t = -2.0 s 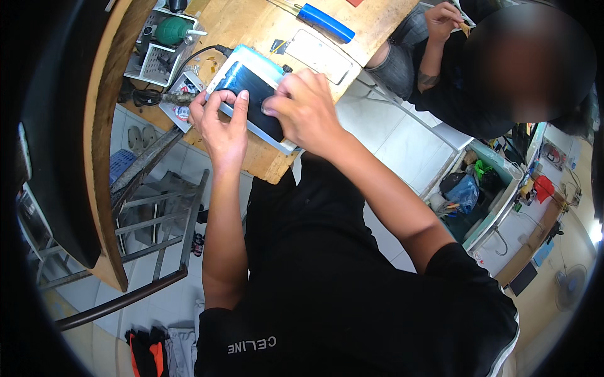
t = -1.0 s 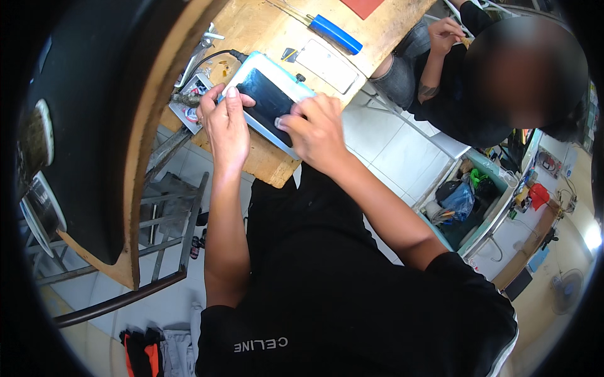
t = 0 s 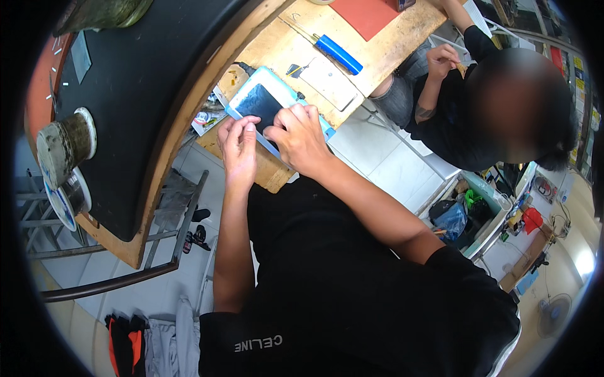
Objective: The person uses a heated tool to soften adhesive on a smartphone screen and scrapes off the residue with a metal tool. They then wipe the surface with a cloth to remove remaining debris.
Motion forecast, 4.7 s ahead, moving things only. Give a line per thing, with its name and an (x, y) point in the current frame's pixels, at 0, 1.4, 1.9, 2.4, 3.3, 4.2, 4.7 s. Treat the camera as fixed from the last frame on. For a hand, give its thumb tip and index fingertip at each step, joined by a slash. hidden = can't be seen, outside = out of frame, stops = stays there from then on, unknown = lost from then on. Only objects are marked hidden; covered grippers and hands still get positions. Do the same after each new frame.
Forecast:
small white cloth wad: (267, 134) (280, 121) (267, 109) (280, 109) (287, 118) (300, 136) (292, 139)
left hand: (252, 125)/(256, 120) (276, 135)/(260, 117) (272, 125)/(246, 108) (267, 116)/(235, 98) (266, 117)/(228, 99) (266, 117)/(226, 99) (257, 124)/(227, 101)
right hand: (283, 142)/(277, 142) (288, 128)/(283, 126) (283, 125)/(281, 124) (287, 118)/(288, 117) (290, 123)/(292, 121) (297, 136)/(296, 133) (290, 139)/(289, 137)

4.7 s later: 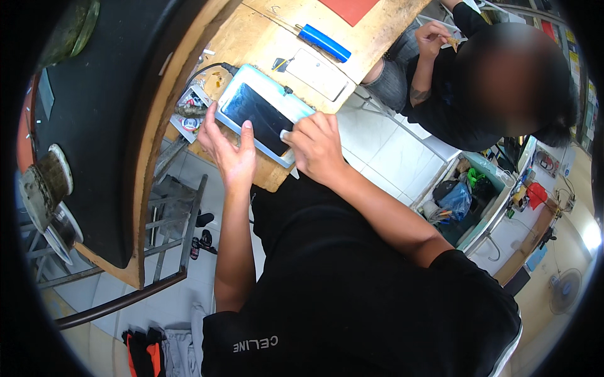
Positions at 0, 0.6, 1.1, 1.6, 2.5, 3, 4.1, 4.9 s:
small white cloth wad: (284, 136) (248, 114) (254, 115) (279, 127) (296, 131) (279, 129) (269, 138) (281, 136)
left hand: (247, 124)/(214, 105) (246, 128)/(217, 107) (248, 127)/(205, 108) stops
right hand: (282, 136)/(280, 134) (268, 129)/(264, 125) (266, 125)/(264, 122) (280, 128)/(278, 126) (287, 131)/(285, 127) (284, 133)/(281, 131) (277, 143)/(272, 139) (285, 143)/(286, 140)

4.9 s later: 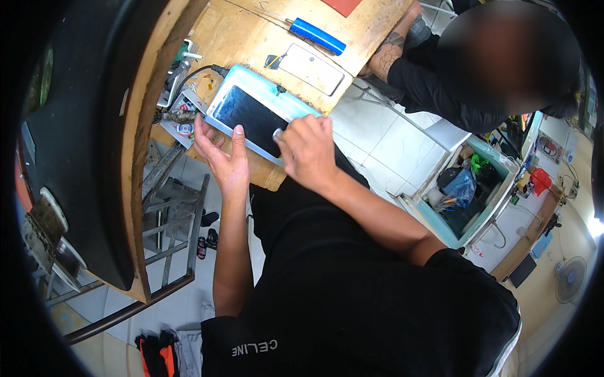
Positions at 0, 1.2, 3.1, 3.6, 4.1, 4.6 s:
small white cloth wad: (277, 136) (285, 125) (279, 156) (258, 138) (256, 105) (273, 115)
left hand: (240, 126)/(196, 116) (246, 128)/(199, 115) (258, 132)/(203, 123) (234, 128)/(195, 122) (254, 130)/(201, 119) (255, 131)/(201, 121)
right hand: (283, 142)/(283, 140) (285, 141)/(288, 136) (287, 150)/(292, 148) (268, 148)/(265, 144) (274, 121)/(271, 117) (278, 121)/(280, 118)

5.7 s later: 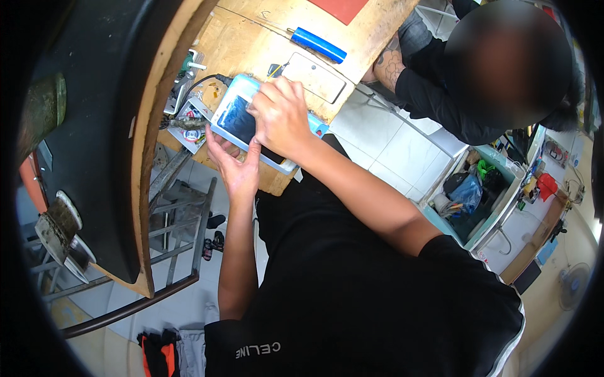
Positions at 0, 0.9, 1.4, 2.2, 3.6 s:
small white cloth wad: (249, 107) (248, 107) (265, 118) (245, 105) (276, 121)
right hand: (262, 121)/(265, 117) (263, 123)/(263, 120) (271, 127)/(271, 123) (261, 118)/(260, 114) (281, 125)/(274, 120)

